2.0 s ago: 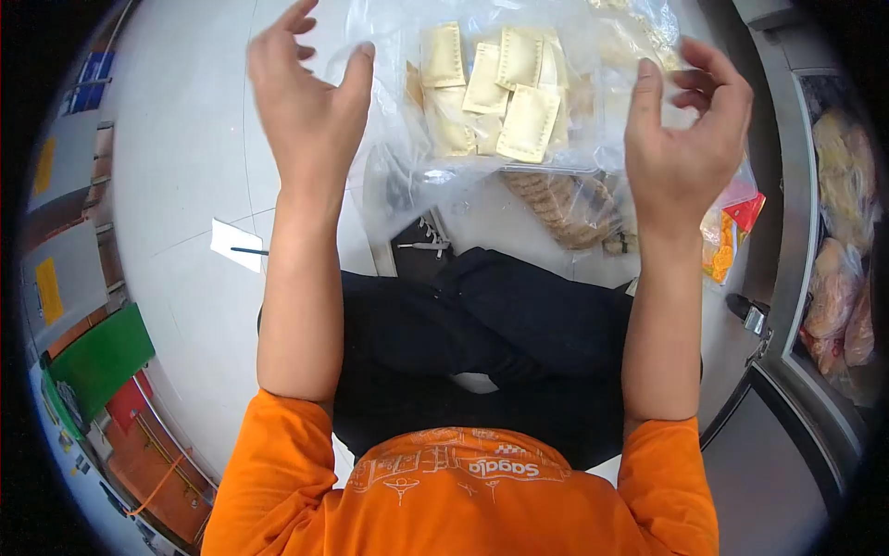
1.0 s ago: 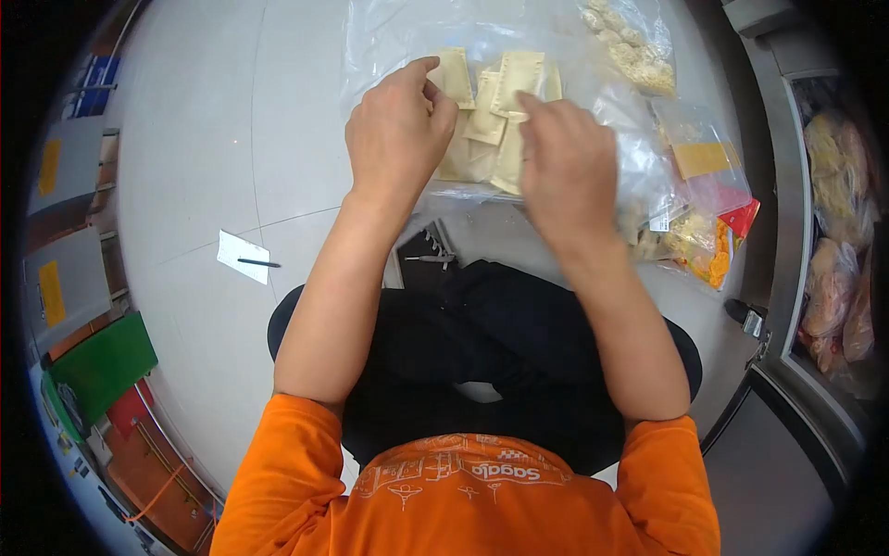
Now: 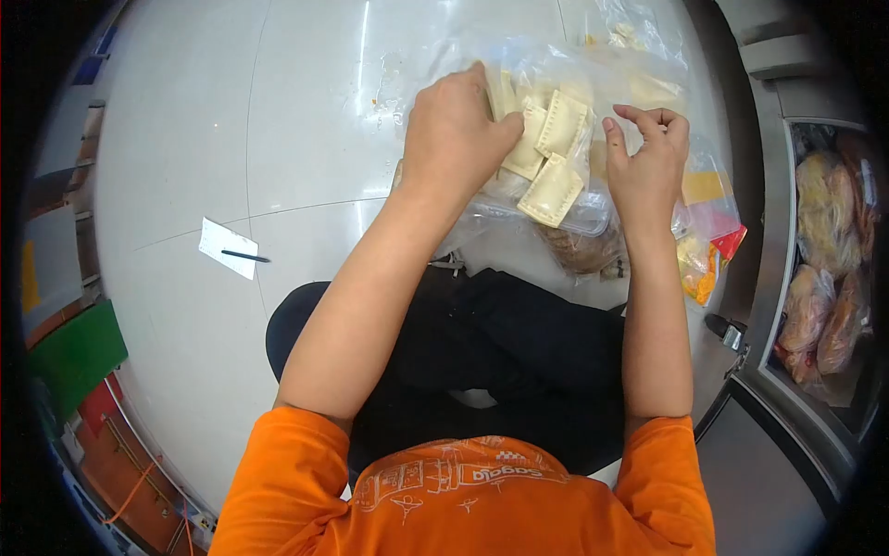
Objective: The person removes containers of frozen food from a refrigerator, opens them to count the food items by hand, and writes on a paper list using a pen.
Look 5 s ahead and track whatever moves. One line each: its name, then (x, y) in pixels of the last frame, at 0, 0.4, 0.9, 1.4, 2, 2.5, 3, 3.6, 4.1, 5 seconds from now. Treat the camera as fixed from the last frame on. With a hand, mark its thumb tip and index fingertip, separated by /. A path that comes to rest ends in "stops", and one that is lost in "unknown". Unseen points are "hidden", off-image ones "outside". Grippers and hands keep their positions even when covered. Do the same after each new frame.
clear plastic bag of pastries: (535, 136) (544, 122) (533, 115) (535, 129) (536, 139) (523, 131) (492, 113) (473, 130) (470, 149) (456, 148)
left hand: (511, 110)/(482, 66) (527, 156)/(539, 112) (527, 183)/(538, 124) (523, 195)/(535, 135) (525, 150)/(470, 53) (502, 82)/outside (568, 186)/(549, 138) (368, 33)/(388, 59) (378, 24)/(392, 48) (377, 30)/(402, 51)
right hand: (612, 130)/(624, 108) (600, 125)/(609, 94) (540, 47)/(544, 32) (559, 12)/(568, 4) (573, 9)/(570, 11) (579, 12)/(580, 4) outside (552, 11)/outside (483, 100)/(473, 98) (537, 137)/(528, 133)

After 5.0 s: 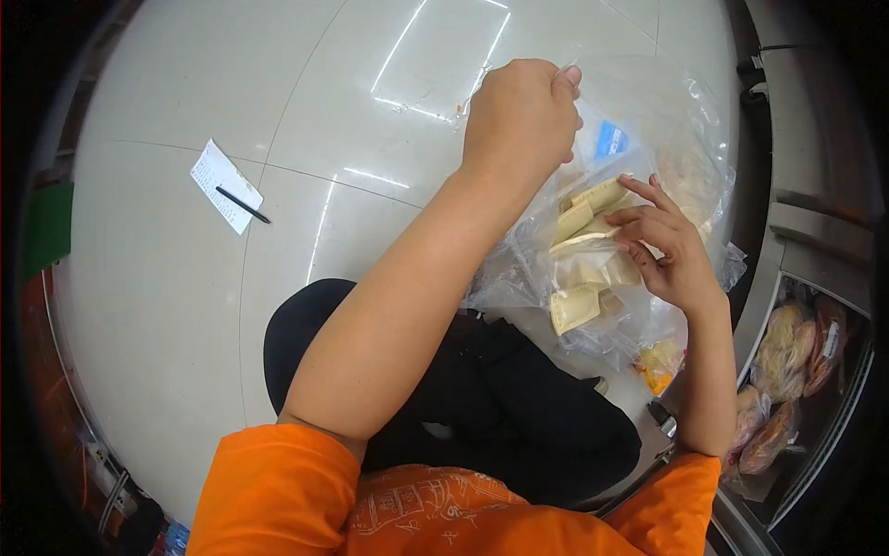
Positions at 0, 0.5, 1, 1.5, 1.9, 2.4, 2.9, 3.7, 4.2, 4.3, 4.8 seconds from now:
clear plastic bag of pastries: (586, 234) (597, 219) (604, 212) (610, 198) (613, 199) (626, 212) (624, 221) (637, 226) (622, 213) (617, 213) (612, 210)
pale rectangular crimped pastry: (575, 307) (575, 307) (575, 307) (575, 307) (575, 307) (575, 307) (575, 307) (575, 307) (624, 265) (654, 239) (639, 247)
left hand: (574, 74)/(567, 103) (561, 51)/(557, 78) (556, 44)/(553, 70) (542, 33)/(543, 59) (544, 35)/(540, 56) (575, 303)/(604, 248) (556, 224)/(572, 202) (589, 205)/(586, 192) (598, 164)/(576, 161) (596, 161)/(571, 158) (603, 162)/(570, 149)
right hand: (630, 244)/(629, 240) (630, 184)/(618, 168) (651, 204)/(668, 206) (674, 175)/(676, 182) (662, 256)/(682, 213) (639, 302)/(650, 291) (654, 303)/(663, 296) (652, 301)/(665, 293) (635, 290)/(658, 274) (645, 265)/(670, 255) (619, 269)/(631, 259)

